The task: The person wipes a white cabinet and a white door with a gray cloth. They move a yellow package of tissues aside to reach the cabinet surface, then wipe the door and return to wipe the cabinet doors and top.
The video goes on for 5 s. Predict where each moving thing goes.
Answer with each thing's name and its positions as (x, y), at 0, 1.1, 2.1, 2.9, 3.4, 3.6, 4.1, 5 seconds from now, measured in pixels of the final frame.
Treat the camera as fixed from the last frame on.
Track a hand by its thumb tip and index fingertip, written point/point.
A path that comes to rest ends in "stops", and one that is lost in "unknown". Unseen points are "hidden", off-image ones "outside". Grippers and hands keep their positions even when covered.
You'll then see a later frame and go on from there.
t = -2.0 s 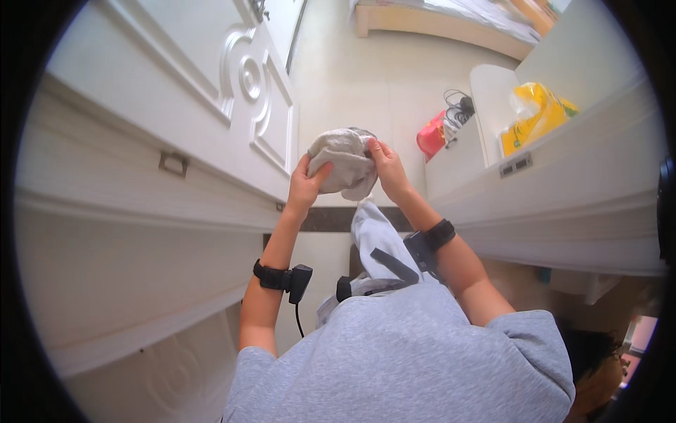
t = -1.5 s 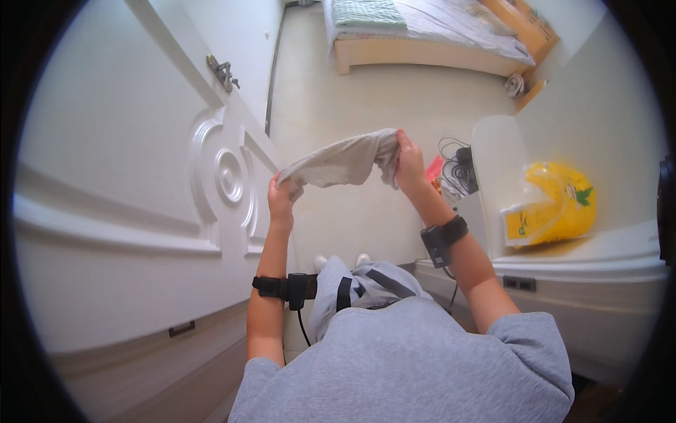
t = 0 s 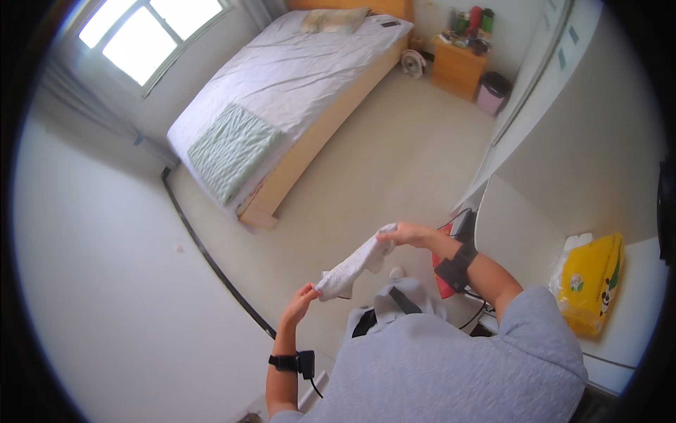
gray cloth: (354, 264) (537, 161) (513, 208) (530, 226) (554, 218) (555, 221) (541, 277) (529, 267)
left hand: (321, 290)/(320, 290) (501, 108)/(504, 104) (490, 181)/(481, 182) (472, 167)/(468, 169) (497, 170)/(486, 165) (502, 170)/(490, 162) (505, 170)/(494, 163) (494, 172)/(491, 163)
right hand: (378, 238)/(376, 240) (575, 220)/(580, 215) (516, 301)/(516, 297) (511, 216)/(530, 211) (539, 213)/(551, 209) (544, 214)/(556, 213) (531, 282)/(543, 268) (516, 262)/(528, 266)

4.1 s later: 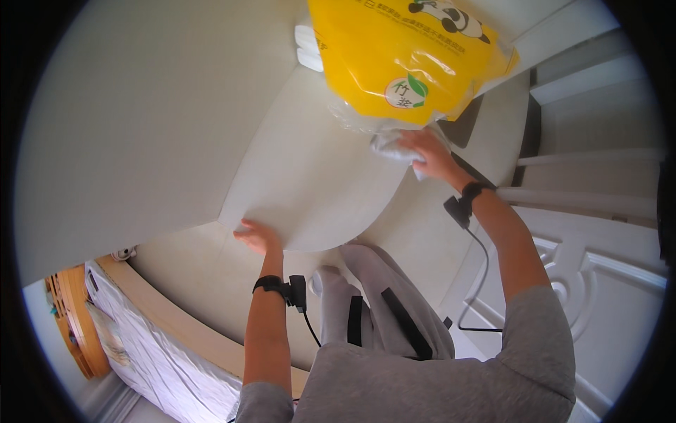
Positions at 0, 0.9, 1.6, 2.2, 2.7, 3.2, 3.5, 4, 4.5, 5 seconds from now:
gray cloth: (407, 146) (392, 175) (364, 191) (339, 204) (322, 122) (293, 209) (335, 238) hidden hidden hidden
left hand: (242, 219)/(236, 230) (247, 216)/(235, 219) (243, 217)/(238, 229) (244, 216)/(240, 230) (246, 223)/(238, 234) (243, 230)/(235, 236) (189, 251)/(180, 245) unknown
right hand: (412, 165)/(395, 147) (383, 201)/(391, 181) (418, 106)/(426, 89) (333, 234)/(323, 211) (306, 140)/(306, 115) (297, 236)/(279, 219) (344, 244)/(346, 236) unknown

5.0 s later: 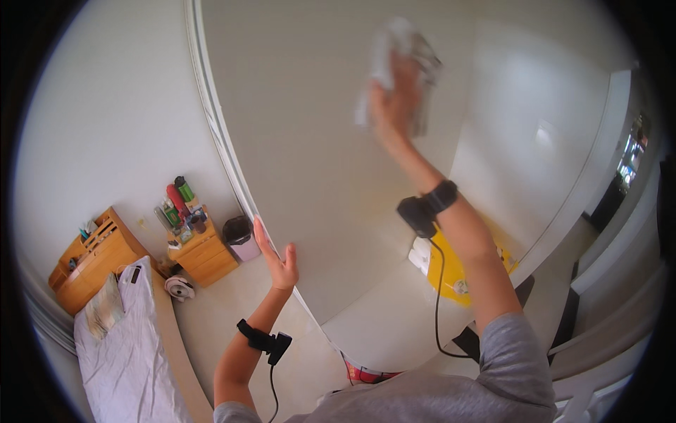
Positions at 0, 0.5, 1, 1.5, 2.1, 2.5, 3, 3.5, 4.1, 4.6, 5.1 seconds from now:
gray cloth: (399, 74) (355, 71) (461, 99) (324, 232) (401, 198) (326, 257) (353, 167) (224, 167) (275, 242) (218, 120) (204, 180)
left hand: (292, 245)/(259, 223) (256, 195)/(225, 175) (254, 190)/(225, 180) (247, 190)/(234, 183) (264, 200)/(252, 199) (252, 210)/(249, 208) (267, 222)/(235, 213) (271, 246)/(244, 201) (261, 217)/(283, 223) stops
right hand: (368, 90)/(391, 58) (341, 118)/(319, 86) (444, 102)/(458, 97) (323, 260)/(304, 241) (376, 201)/(398, 190) (324, 281)/(307, 262) (330, 202)/(329, 170) (227, 185)/(218, 147) (266, 267)/(254, 248) (225, 146)/(210, 125) (208, 174)/(195, 162)

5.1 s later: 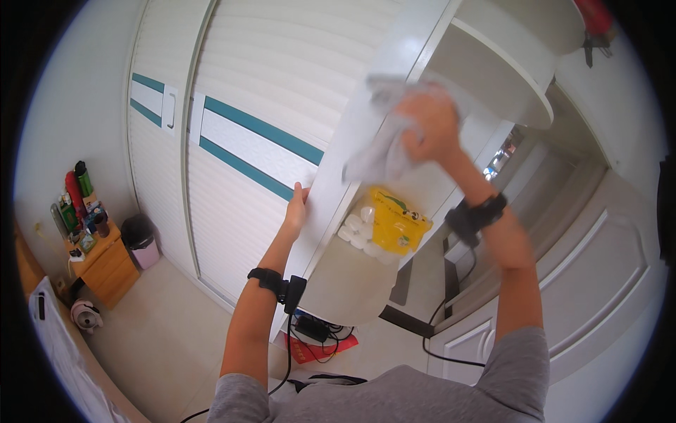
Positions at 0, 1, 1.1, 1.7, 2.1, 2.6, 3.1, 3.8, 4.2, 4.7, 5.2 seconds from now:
gray cloth: (393, 129) (494, 178) (500, 182) (389, 281) (367, 304) (409, 264) (402, 272) (379, 302) (463, 364) (575, 373) (581, 350)
white paneled door: (576, 291) (576, 291) (576, 291) (576, 291) (576, 291) (576, 291) (576, 291) (576, 291) (576, 291) (576, 291) (560, 314)
left hand: (297, 182)/(314, 189) (310, 193)/(301, 190) (313, 215)/(299, 205) (351, 321)/(340, 314) (352, 291)/(343, 282) (351, 286)/(341, 274) (353, 286)/(343, 272) (353, 283)/(343, 272) (360, 278)/(346, 271) (490, 339)/(485, 338) (526, 357)/(524, 358)
right hand: (410, 127)/(403, 114) (541, 151)/(552, 142) (506, 194)/(516, 181) (379, 285)/(382, 272) (376, 319)/(370, 312) (409, 262)/(411, 254) (401, 263)/(404, 258) (378, 318)/(377, 306) (465, 362)/(466, 358) (580, 377)/(579, 372) (589, 349)/(586, 343)

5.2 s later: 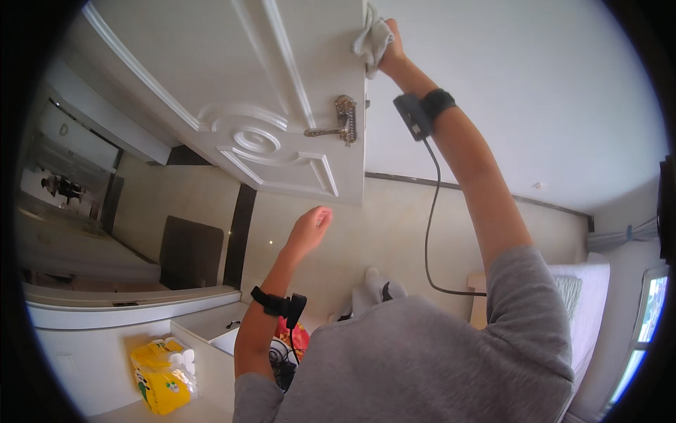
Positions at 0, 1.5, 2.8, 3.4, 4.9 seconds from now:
gray cloth: (373, 40) (140, 50) outside (93, 27) (137, 37)
white paneled door: (248, 106) (257, 128) (244, 136) (260, 103) (268, 114)
left hand: (332, 218)/(331, 213) (264, 198)/(254, 208) (249, 192)/(241, 207) (252, 193)/(245, 208) (246, 185)/(237, 200)
right hand: (386, 19)/(362, 24) (140, 42)/(128, 24) (188, 9)/outside unknown

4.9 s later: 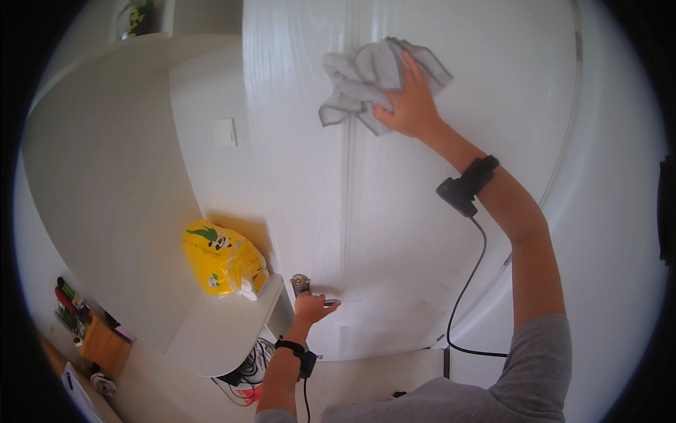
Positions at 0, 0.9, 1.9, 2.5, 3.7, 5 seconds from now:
gray cloth: (378, 82) (436, 246) (376, 287) (396, 319) (396, 321) (477, 268)
white paneled door: (412, 243) (360, 292) (348, 271) (389, 287) (379, 283) (375, 251)
left hand: (336, 303)/(318, 301) (274, 325)/(271, 334) (304, 292)/(301, 299) (324, 315)/(320, 325) (318, 307)/(311, 315) (308, 297)/(297, 309)
right hand: (378, 107)/(380, 93) (428, 261)/(431, 243) (371, 299)/(370, 290) (407, 326)/(393, 327) (393, 320)/(396, 318) (468, 276)/(473, 264)

